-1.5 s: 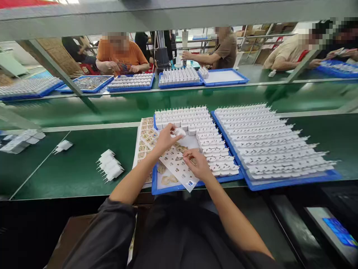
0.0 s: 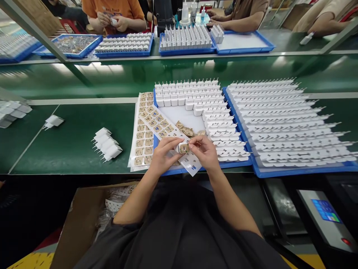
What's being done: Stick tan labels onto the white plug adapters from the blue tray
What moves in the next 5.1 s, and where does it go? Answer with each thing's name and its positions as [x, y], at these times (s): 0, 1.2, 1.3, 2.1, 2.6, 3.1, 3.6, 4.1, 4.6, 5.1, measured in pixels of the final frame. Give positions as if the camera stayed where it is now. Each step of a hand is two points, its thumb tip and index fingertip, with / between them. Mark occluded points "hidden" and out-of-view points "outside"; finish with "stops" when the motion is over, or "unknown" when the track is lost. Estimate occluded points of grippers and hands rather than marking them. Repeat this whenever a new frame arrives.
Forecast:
white plug adapter: [182, 148] [178, 146] [177, 146] [177, 150] [176, 150] [171, 143] [118, 158] [112, 154] stops
tan label: [183, 148] [178, 146] [178, 146] [177, 151] [177, 151] [183, 142] hidden hidden hidden hidden
left hand: [184, 153]/[184, 140] [181, 151]/[179, 140] [181, 152]/[177, 140] [181, 153]/[177, 145] [181, 153]/[175, 145] [178, 149]/[173, 136] [125, 156]/[121, 146] [143, 141]/[143, 132] [166, 133]/[170, 127] [166, 134]/[169, 127]
right hand: [190, 145]/[190, 144] [192, 141]/[194, 137] [186, 147]/[188, 138] [182, 144]/[182, 144] [182, 149]/[181, 145] [188, 140]/[188, 139] [185, 137]/[182, 135] [177, 129]/[172, 126] [172, 127]/[170, 126] [182, 127]/[180, 128]

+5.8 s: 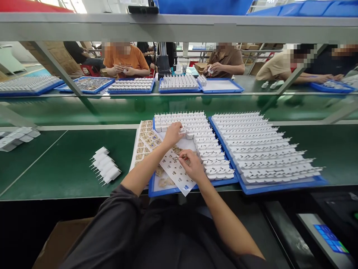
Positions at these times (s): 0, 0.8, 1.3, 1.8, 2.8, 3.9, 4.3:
white plug adapter: [182, 130] [172, 161] [173, 162] [173, 163] [170, 161] [174, 164] [174, 163]
tan label: [180, 156] [178, 162] [174, 163] [173, 163] [171, 162] [175, 166] [176, 164]
left hand: [184, 134]/[183, 129] [173, 167]/[173, 155] [175, 169]/[174, 157] [175, 168]/[174, 158] [173, 167]/[169, 160] [175, 168]/[174, 163] [175, 168]/[176, 164]
right hand: [180, 158]/[179, 158] [180, 162]/[181, 161] [179, 159]/[179, 159] [177, 160]/[178, 159] [174, 163]/[173, 157] [179, 159]/[177, 159] [173, 165]/[175, 159]

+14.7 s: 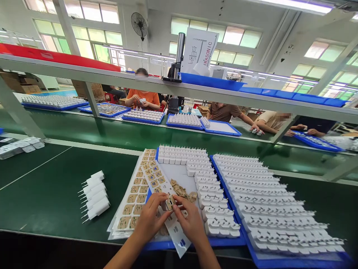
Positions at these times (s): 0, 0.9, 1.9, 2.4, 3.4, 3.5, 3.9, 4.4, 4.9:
white plug adapter: [98, 208] [98, 208] [98, 208] [98, 208] [98, 208] [98, 208] [96, 177] [72, 159] [74, 160]
white plug adapter: [170, 203] [172, 208] [165, 198] [164, 197] [103, 213] [104, 207] [104, 179] [79, 161] [78, 162]
tan label: [170, 203] [173, 209] [185, 200] [183, 193] hidden hidden hidden hidden hidden
row of white plug adapters: [95, 189] [95, 189] [95, 189] [95, 189] [95, 189] [95, 189] [85, 168] [61, 153] [63, 155]
left hand: [169, 208]/[168, 199] [173, 213]/[175, 204] [166, 201]/[162, 192] [167, 202]/[163, 192] [108, 215]/[108, 194] [109, 213]/[107, 191] [108, 182]/[101, 169] [83, 163]/[70, 156] [87, 164]/[75, 155]
right hand: [175, 207]/[171, 197] [180, 201]/[177, 201] [187, 201]/[185, 200] [184, 197]/[183, 188] [179, 201]/[180, 199] [178, 201]/[179, 199] [177, 201]/[179, 199] [175, 201]/[177, 200] [175, 202]/[174, 202]

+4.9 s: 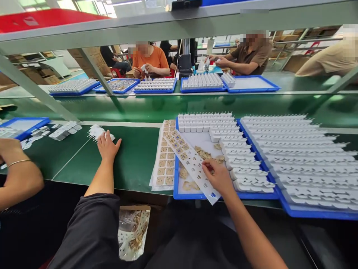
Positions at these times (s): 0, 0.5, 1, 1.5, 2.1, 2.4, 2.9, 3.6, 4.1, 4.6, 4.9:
tan label: hidden hidden hidden hidden hidden hidden hidden [183, 151] [196, 171] [203, 170] [206, 168]
left hand: [119, 139]/[107, 132] [132, 157]/[131, 152] [133, 160]/[133, 156] [183, 143]/[185, 140] [181, 137]/[184, 135] [181, 138]/[184, 136] [181, 144]/[183, 140] [183, 152]/[185, 144] [186, 150]/[186, 142] [216, 141]/[217, 132] [215, 141]/[214, 135]
right hand: [203, 166]/[202, 166] [203, 169]/[200, 170] [208, 167]/[202, 167] [198, 168]/[194, 165] [180, 155]/[180, 149] [181, 155]/[180, 149] [185, 155]/[182, 150] [184, 155]/[183, 155] [200, 167]/[199, 169] [207, 168]/[205, 169] [211, 167]/[209, 166]

